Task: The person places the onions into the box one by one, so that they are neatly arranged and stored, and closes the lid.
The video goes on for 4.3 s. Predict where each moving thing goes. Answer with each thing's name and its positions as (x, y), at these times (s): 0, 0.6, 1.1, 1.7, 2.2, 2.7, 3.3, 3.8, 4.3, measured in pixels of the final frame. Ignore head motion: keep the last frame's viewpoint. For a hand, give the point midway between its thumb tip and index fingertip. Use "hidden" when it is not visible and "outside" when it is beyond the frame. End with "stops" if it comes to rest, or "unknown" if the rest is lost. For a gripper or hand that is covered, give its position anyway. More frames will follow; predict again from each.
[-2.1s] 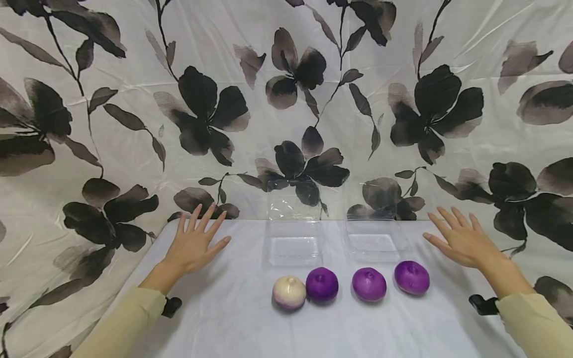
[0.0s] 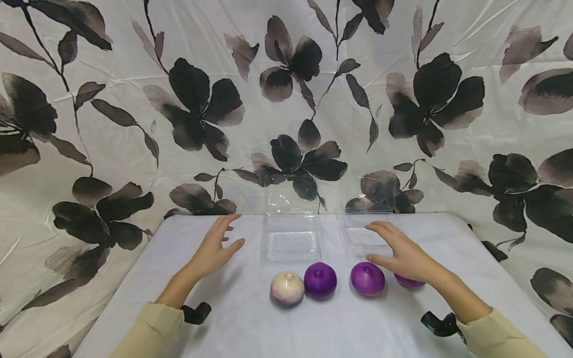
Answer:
dark purple onion: (320, 280) (320, 280) (320, 280) (320, 280) (319, 280) (318, 281) (325, 269) (318, 250) (302, 242)
left hand: (235, 226) (240, 226) (242, 228) (249, 234) (255, 236) stops
right hand: (356, 240) (336, 247) (321, 255) (309, 269) (306, 277) (305, 278) (312, 266) (305, 247) (291, 240)

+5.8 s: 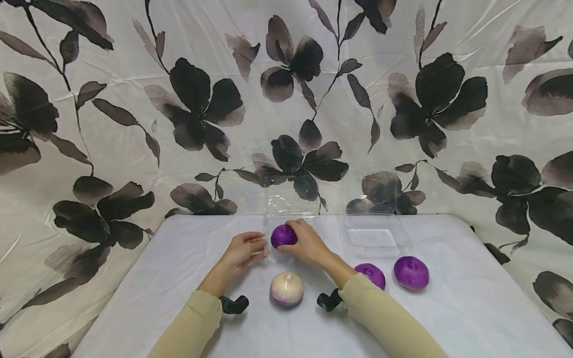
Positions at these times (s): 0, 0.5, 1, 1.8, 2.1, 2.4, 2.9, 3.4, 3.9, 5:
white onion: (286, 289) (286, 289) (286, 289) (286, 289) (286, 289) (286, 289) (286, 289) (286, 289) (287, 288) (293, 276)
right hand: (273, 234) (272, 234) (271, 236) (273, 234) (278, 239) (281, 242) (282, 256) (280, 275) (279, 283) (283, 273)

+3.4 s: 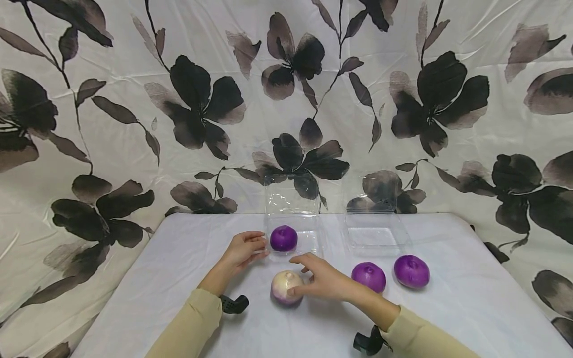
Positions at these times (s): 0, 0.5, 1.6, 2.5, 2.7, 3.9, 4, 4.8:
white onion: (287, 287) (288, 287) (294, 275) (308, 243) (310, 238) (310, 231) (309, 232) (306, 237)
right hand: (281, 273) (279, 282) (284, 272) (300, 241) (301, 235) (300, 230) (299, 231) (296, 237)

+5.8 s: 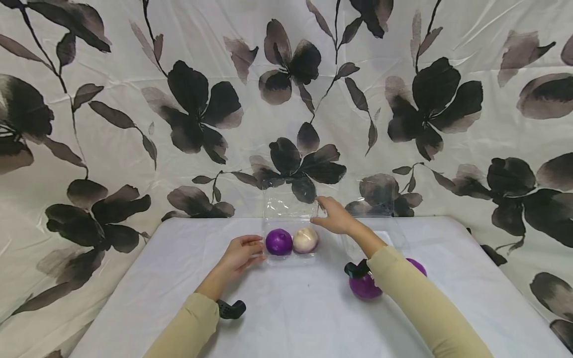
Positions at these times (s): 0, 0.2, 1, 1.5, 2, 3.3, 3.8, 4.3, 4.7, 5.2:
right hand: (305, 208) (307, 200) (307, 196) (307, 195) (311, 201) (313, 239) (313, 242) stops

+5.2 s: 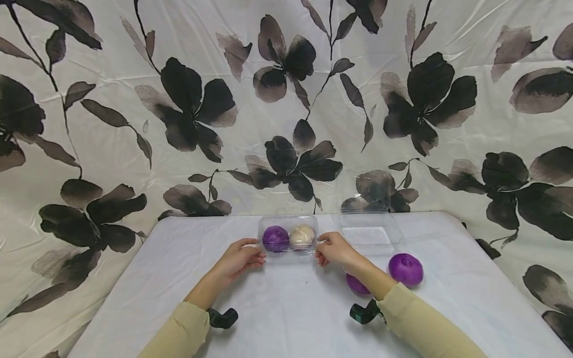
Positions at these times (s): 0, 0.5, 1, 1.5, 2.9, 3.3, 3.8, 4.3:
left hand: (251, 243) (251, 244) (251, 244) (251, 245) (248, 239) (268, 236) (301, 232) (320, 223)
right hand: (310, 242) (310, 241) (310, 242) (310, 242) (342, 242) (366, 244) (388, 246) (391, 257)

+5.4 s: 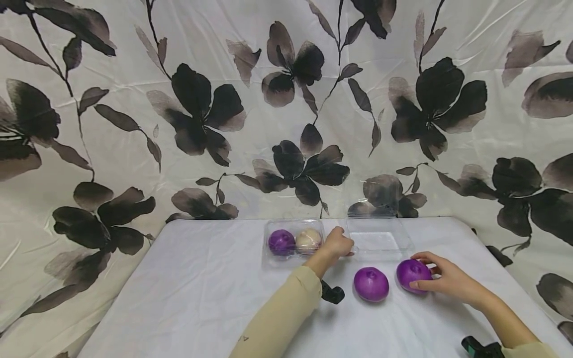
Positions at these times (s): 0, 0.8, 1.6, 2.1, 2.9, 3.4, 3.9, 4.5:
purple onion: (415, 275) (414, 272) (392, 237) (382, 230) (367, 235) stops
right hand: (400, 269) (400, 264) (382, 231) (371, 224) (356, 229) (351, 232) (354, 230) (363, 234)

